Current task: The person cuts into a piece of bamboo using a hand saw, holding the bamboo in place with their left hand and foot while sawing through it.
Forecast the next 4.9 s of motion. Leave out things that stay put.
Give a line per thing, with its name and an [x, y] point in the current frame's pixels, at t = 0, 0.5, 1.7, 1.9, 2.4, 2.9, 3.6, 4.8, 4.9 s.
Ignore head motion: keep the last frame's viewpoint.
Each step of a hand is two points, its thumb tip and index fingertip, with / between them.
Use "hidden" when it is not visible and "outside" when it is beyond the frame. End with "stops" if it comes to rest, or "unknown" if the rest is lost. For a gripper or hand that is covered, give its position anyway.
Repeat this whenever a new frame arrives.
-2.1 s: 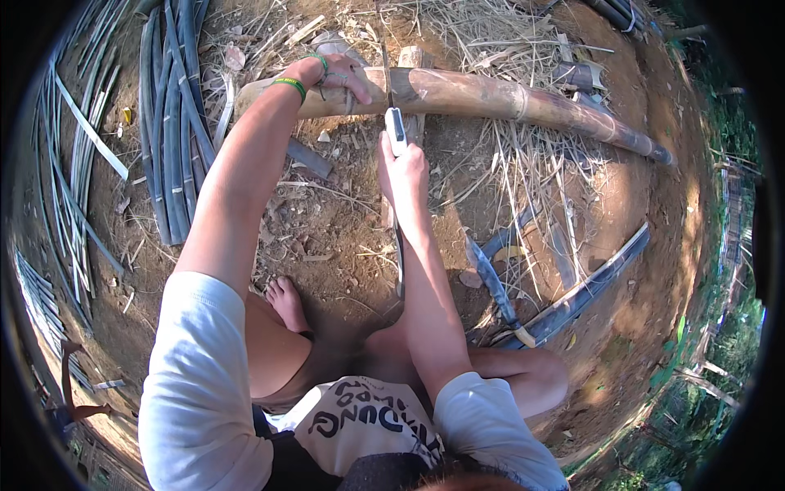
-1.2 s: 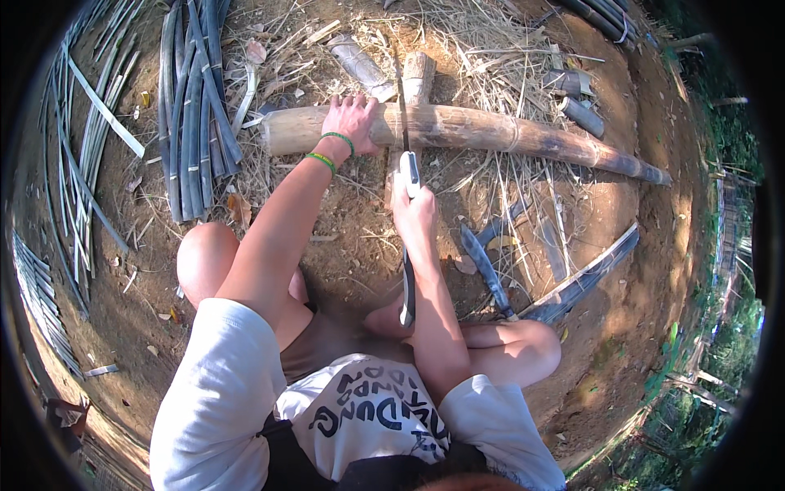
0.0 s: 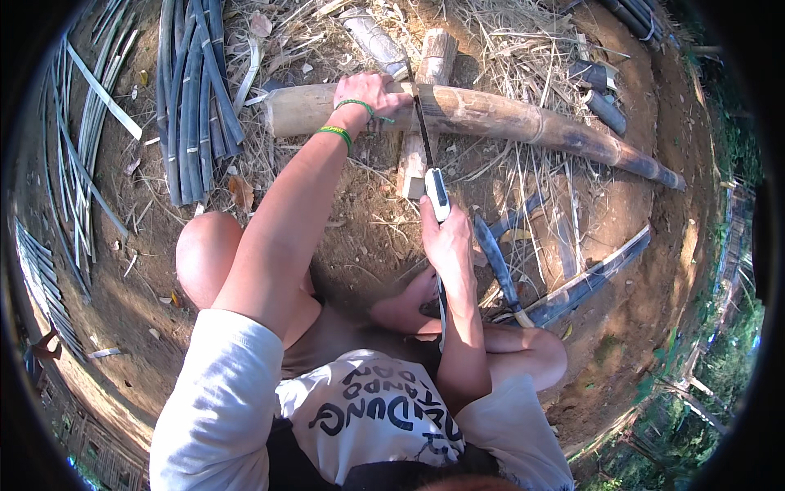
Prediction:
hand saw with white and black handle: [437, 190] [427, 174] [431, 197] [429, 130] [430, 183] [431, 184] [423, 147] [427, 134] [429, 200]
left hand: [406, 98]/[378, 87] [413, 103]/[376, 85] [404, 117]/[388, 86] [417, 114]/[400, 85] [384, 134]/[385, 85] [386, 137]/[383, 86] [385, 133]/[383, 84] [391, 133]/[390, 84] [383, 132]/[381, 84]
right hand: [424, 200]/[432, 204] [416, 178]/[423, 192] [417, 199]/[422, 212] [417, 140]/[419, 164] [417, 189]/[424, 205] [417, 193]/[420, 209] [411, 158]/[415, 179] [413, 144]/[414, 165] [416, 207]/[420, 217]

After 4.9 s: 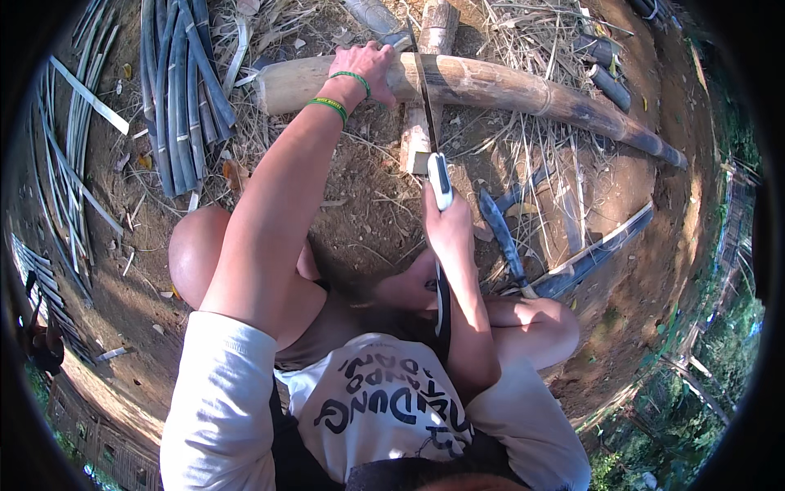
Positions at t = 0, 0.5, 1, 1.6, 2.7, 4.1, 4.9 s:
hand saw with white and black handle: [439, 177] [442, 185] [431, 122] [442, 181] [445, 83] [429, 74] [433, 109]
thick brown bamboo pole: [515, 90] [517, 89] [520, 85] [518, 84] [536, 86] [522, 65] [524, 61]
left hand: [388, 106]/[384, 56] [391, 102]/[387, 52] [388, 94]/[386, 46] [385, 98]/[383, 46] [403, 82]/[402, 36] [382, 73]/[369, 27] [383, 60]/[372, 21]
right hand: [426, 184]/[429, 194] [430, 192]/[434, 197] [418, 133]/[422, 148] [427, 182]/[429, 199] [433, 90]/[430, 115] [417, 82]/[418, 107] [421, 121]/[421, 139]

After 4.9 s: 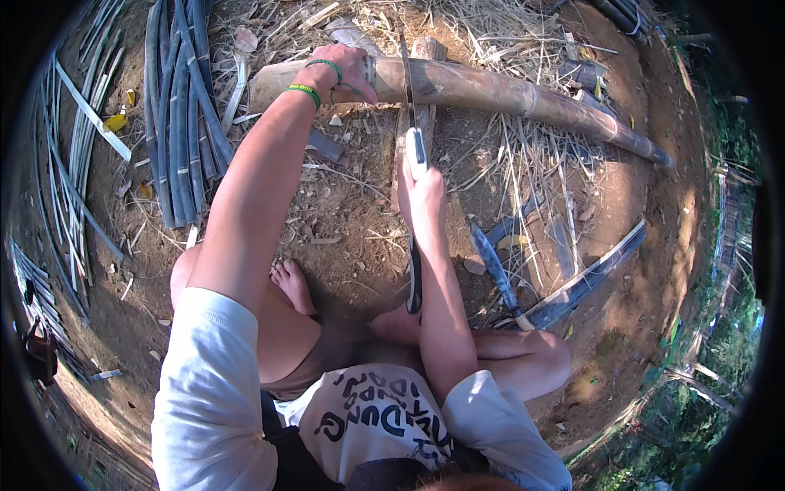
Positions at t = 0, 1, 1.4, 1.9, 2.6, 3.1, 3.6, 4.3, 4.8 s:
hand saw with white and black handle: [416, 149] [410, 186] [409, 90] [578, 106] [434, 208] [433, 251] [423, 188] [427, 172] [424, 157]
thick brown bamboo pole: [503, 93] [495, 88] [503, 91] [509, 118] [507, 121] [502, 116] [497, 117] [504, 117] [504, 115]
left hand: [368, 101]/[357, 62] [363, 94]/[352, 57] [367, 99]/[353, 62] [366, 126]/[364, 80] [363, 142]/[368, 87] [366, 134]/[362, 85] [365, 136]/[363, 84] [372, 133]/[369, 83] [372, 129]/[371, 80]
right hand: [405, 161]/[406, 179] [398, 187]/[402, 196] [398, 98]/[404, 120] [546, 114]/[540, 118] [419, 238]/[432, 225] [422, 275]/[433, 269] [414, 216]/[426, 217] [416, 199]/[428, 205] [413, 181]/[424, 192]

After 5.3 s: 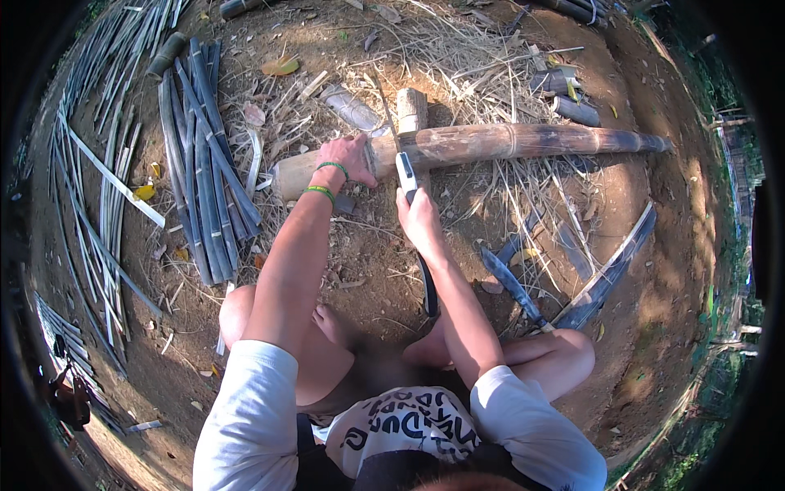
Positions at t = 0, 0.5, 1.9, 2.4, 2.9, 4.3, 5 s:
hand saw with white and black handle: [405, 169] [406, 170] [404, 200] [404, 209] [416, 241] [424, 255] [405, 169]
thick brown bamboo pole: [488, 142] [489, 140] [476, 137] [476, 134] [471, 130] [474, 128] [486, 138]
left hand: [371, 186]/[360, 142] [371, 185]/[362, 135] [360, 182]/[349, 139] [357, 179]/[348, 137] [354, 177]/[345, 134] [352, 169]/[344, 140] [367, 184]/[357, 137]
right hand: [401, 194]/[410, 205] [403, 194]/[412, 203] [405, 223]/[413, 232] [406, 236]/[417, 238] [413, 252]/[421, 256] [412, 265]/[422, 259] [399, 194]/[410, 204]

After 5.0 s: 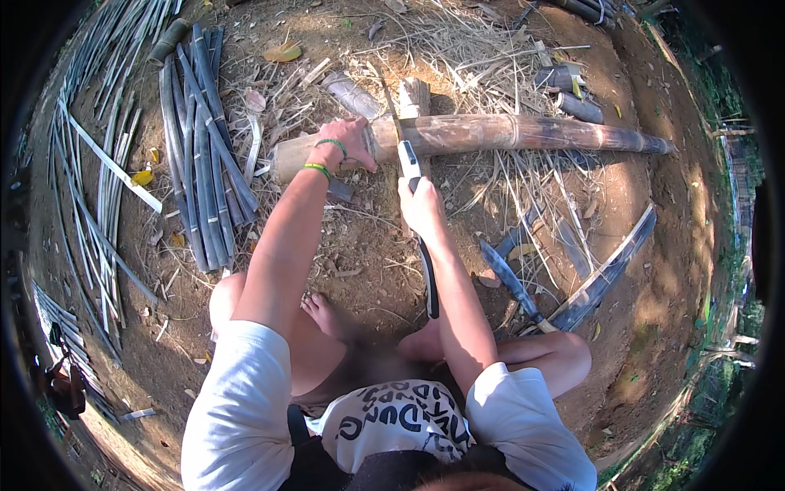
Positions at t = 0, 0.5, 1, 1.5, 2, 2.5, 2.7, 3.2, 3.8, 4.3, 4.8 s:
hand saw with white and black handle: [408, 158] [414, 178] [415, 169] [413, 165] [404, 168] [526, 133] [546, 152] [483, 140] [448, 203] [437, 207] [424, 250]
thick brown bamboo pole: [491, 131] [496, 147] [498, 151] [495, 152] [483, 147] [489, 137] [501, 110] [481, 112] [484, 108] [481, 117] [480, 136]
left hand: [369, 173]/[361, 126] [367, 178]/[364, 137] [372, 181]/[371, 142] [370, 180]/[372, 147] [367, 185]/[363, 143] [364, 175]/[364, 122] [360, 128]/[370, 78] [360, 140]/[361, 91] [362, 142]/[364, 94] [366, 149]/[367, 101] [366, 178]/[356, 127]
right hand: [401, 183]/[411, 194] [408, 203]/[419, 212] [411, 201]/[421, 210] [409, 195]/[419, 204] [402, 194]/[414, 202] [518, 165]/[524, 160] [524, 171]/[529, 166] [479, 179]/[482, 180] [446, 246]/[453, 245] [428, 243]/[432, 240] [423, 282]/[428, 280]

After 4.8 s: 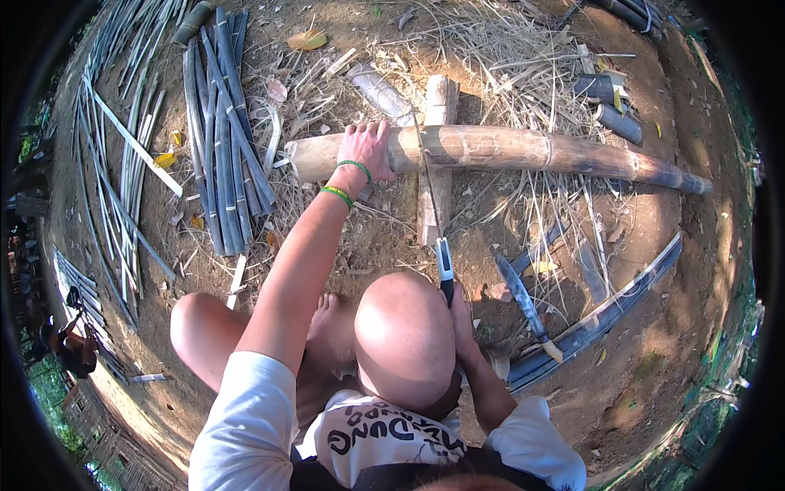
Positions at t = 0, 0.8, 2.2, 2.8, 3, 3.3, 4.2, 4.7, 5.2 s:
hand saw with white and black handle: [444, 259] [436, 236] [452, 175] [447, 267] [445, 188] [452, 281] [438, 274] [435, 260] [429, 185]
left hand: [394, 178]/[389, 124] [391, 174]/[389, 126] [395, 171]/[389, 122] [393, 172]/[387, 125] [403, 168]/[397, 123] [394, 170]/[387, 122] [390, 166]/[384, 120] stops
right hand: [438, 292]/[444, 288] [431, 275]/[439, 276] [430, 223]/[439, 233] [434, 279]/[440, 282] [442, 229]/[447, 237] [437, 286]/[441, 289] [427, 284]/[437, 283] [421, 276]/[430, 276] [421, 227]/[429, 235]

